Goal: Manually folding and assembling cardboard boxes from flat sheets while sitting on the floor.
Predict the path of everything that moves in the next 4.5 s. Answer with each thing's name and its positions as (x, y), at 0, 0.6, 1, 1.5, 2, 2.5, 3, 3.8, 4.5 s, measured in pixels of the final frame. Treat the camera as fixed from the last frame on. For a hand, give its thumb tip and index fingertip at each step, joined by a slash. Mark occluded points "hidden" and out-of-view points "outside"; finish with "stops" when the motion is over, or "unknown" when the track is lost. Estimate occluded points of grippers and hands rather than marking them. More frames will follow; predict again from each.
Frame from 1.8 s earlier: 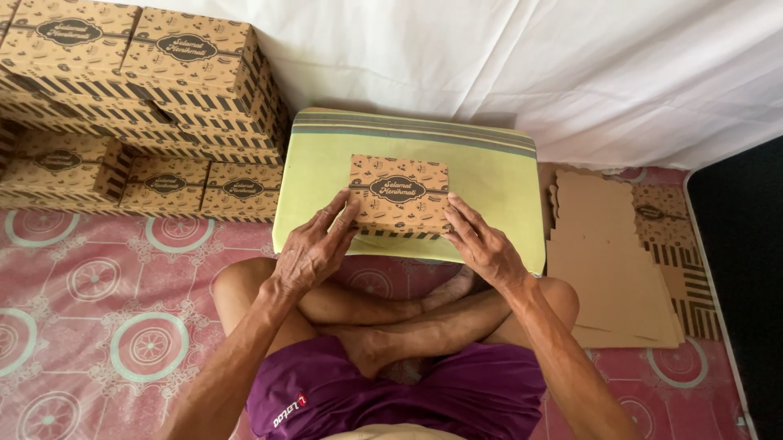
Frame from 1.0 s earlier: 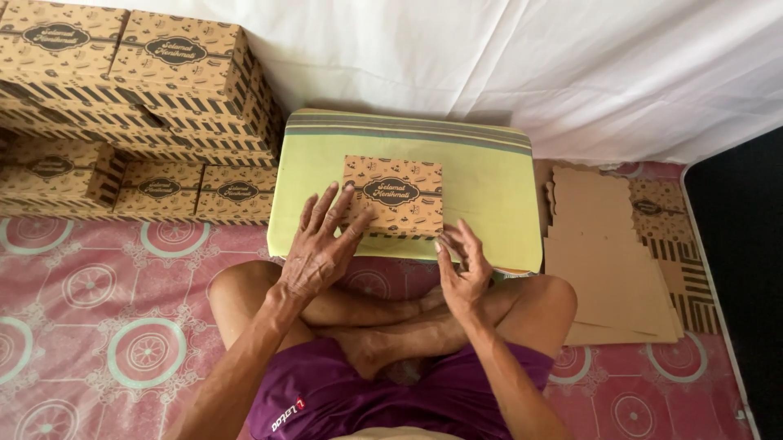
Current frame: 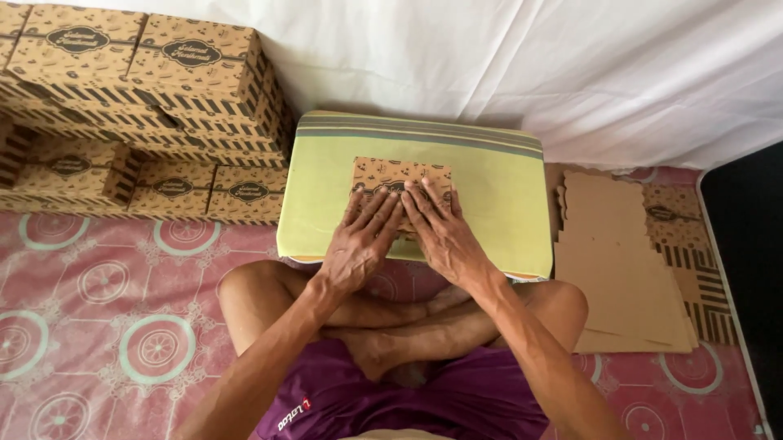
left hand: (399, 231)/(405, 208) (381, 235)/(397, 217) (367, 227)/(382, 213) (376, 181)/(359, 145) (389, 177)/(388, 146) (397, 163)/(401, 164) (364, 169)/(353, 149) (405, 232)/(392, 193) (372, 228)/(392, 204)
right hand: (415, 231)/(400, 197) (439, 232)/(423, 209) (446, 233)/(430, 218) (419, 173)/(420, 149) (424, 170)/(415, 157) (433, 167)/(425, 163) (429, 167)/(425, 161) (430, 171)/(428, 162) (407, 228)/(394, 200)

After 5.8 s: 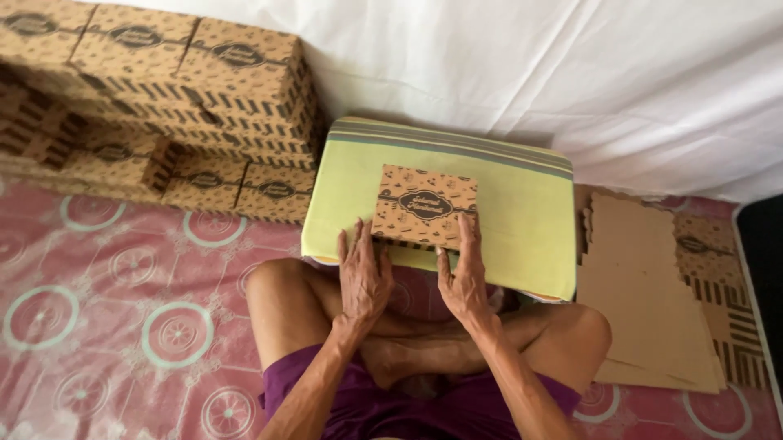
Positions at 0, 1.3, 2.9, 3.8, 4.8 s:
assembled printed cardboard box: (425, 208) (201, 200) (193, 171) stops
left hand: (387, 248)/(370, 219) (174, 213)/(179, 231) (235, 183)/(207, 185) (453, 208)/(452, 194) (449, 207)/(448, 194)
right hand: (441, 250)/(461, 213) (358, 267)/(357, 230) (580, 285)/(578, 272) (580, 297)/(611, 289) (593, 295)/(600, 294)

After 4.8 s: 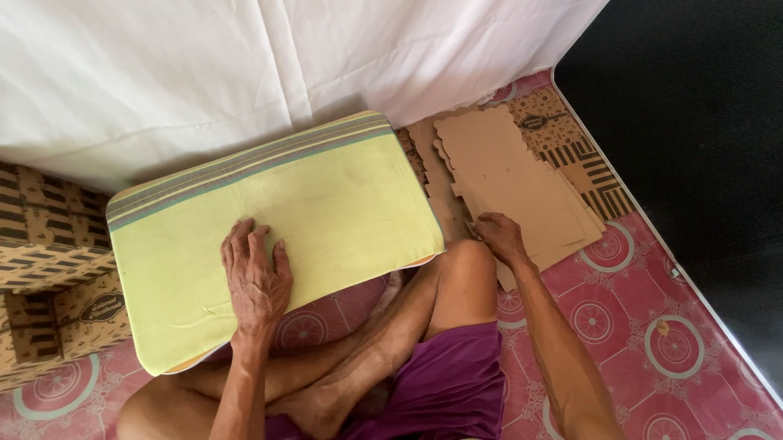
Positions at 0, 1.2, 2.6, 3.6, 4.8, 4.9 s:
flat die-cut cardboard box sheet: (510, 188) (522, 166) (241, 219) (238, 226) (254, 222) (254, 220)
left hand: (278, 241)/(267, 229) (280, 242)/(268, 230) (151, 243)/(148, 270) (58, 235)/(101, 226) (180, 218)/(184, 216) (180, 211)/(187, 215)
right hand: (472, 227)/(480, 219) (539, 164)/(539, 171) (325, 166)/(325, 149) (331, 159)/(306, 126) (351, 147)/(340, 141) (349, 152)/(337, 142)

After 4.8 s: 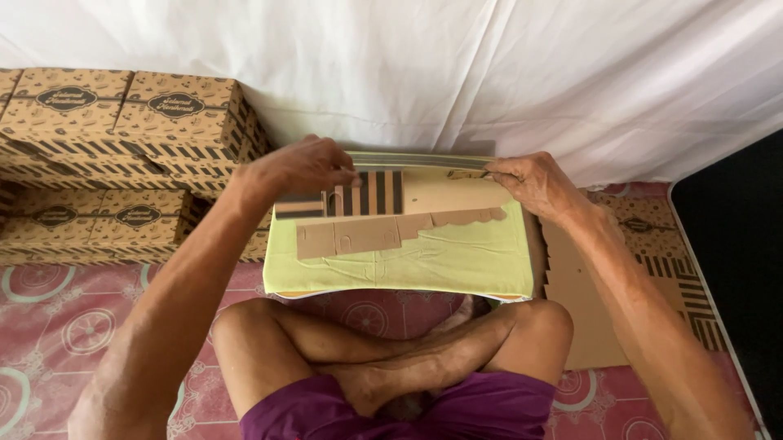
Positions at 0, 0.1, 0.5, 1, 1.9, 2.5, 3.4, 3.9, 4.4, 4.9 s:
flat die-cut cardboard box sheet: (399, 207) (398, 206) (398, 205) (397, 209) (392, 213) (389, 237) (390, 235) (393, 233) (395, 227) (395, 218)
left hand: (367, 181)/(359, 182) (361, 177)/(358, 182) (389, 139)/(370, 175) (416, 185)/(401, 193) (395, 204)/(393, 198) (384, 241)/(393, 226) (338, 270)/(351, 231) (325, 256)/(339, 225) (325, 252)/(342, 228) (340, 255)/(353, 224)
right hand: (495, 179)/(486, 171) (493, 182)/(485, 171) (488, 179)/(479, 170) (487, 189)/(483, 173) (506, 217)/(488, 203) (500, 266)/(480, 254) (489, 273)/(476, 258) (493, 270)/(480, 256) (492, 262)/(481, 249) (489, 250)/(479, 240)

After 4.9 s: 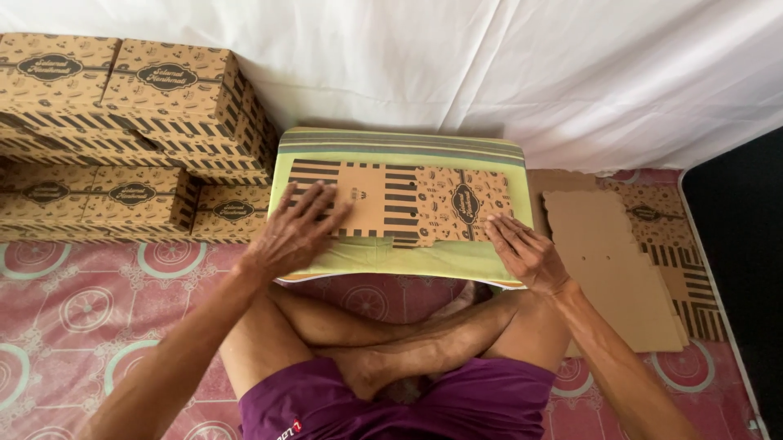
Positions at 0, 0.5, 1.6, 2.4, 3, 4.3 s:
left hand: (339, 239)/(353, 207) (398, 234)/(415, 212) (407, 251)/(417, 217) (417, 200)/(409, 167) (406, 200)/(396, 166) (331, 191)/(314, 163)
right hand: (493, 237)/(483, 226) (495, 240)/(483, 229) (423, 214)/(435, 178) (449, 214)/(453, 178) (444, 210)/(442, 176) (404, 207)/(411, 171)

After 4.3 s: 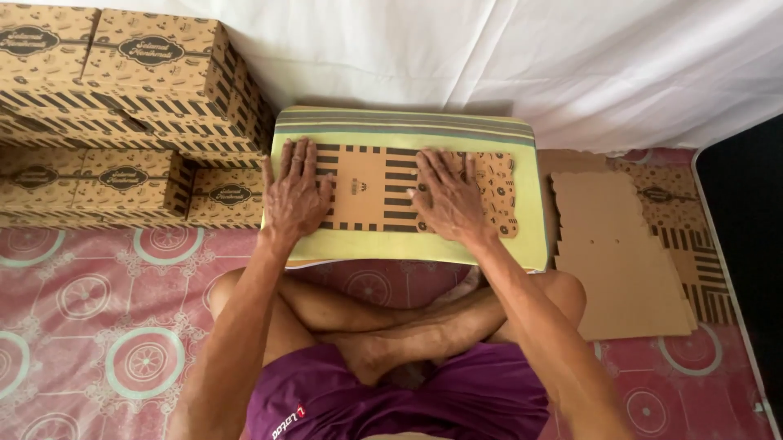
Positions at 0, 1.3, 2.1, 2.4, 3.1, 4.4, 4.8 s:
left hand: (331, 175)/(313, 145) (337, 173)/(334, 142) (437, 218)/(424, 181) (344, 220)/(324, 182) (283, 233)/(259, 211) (309, 238)/(296, 211) (428, 211)/(426, 176)
right hand: (409, 191)/(415, 153) (435, 198)/(430, 164) (437, 198)/(431, 164) (436, 198)/(430, 165) (436, 199)/(430, 166) (431, 213)/(431, 179) (435, 211)/(431, 177)

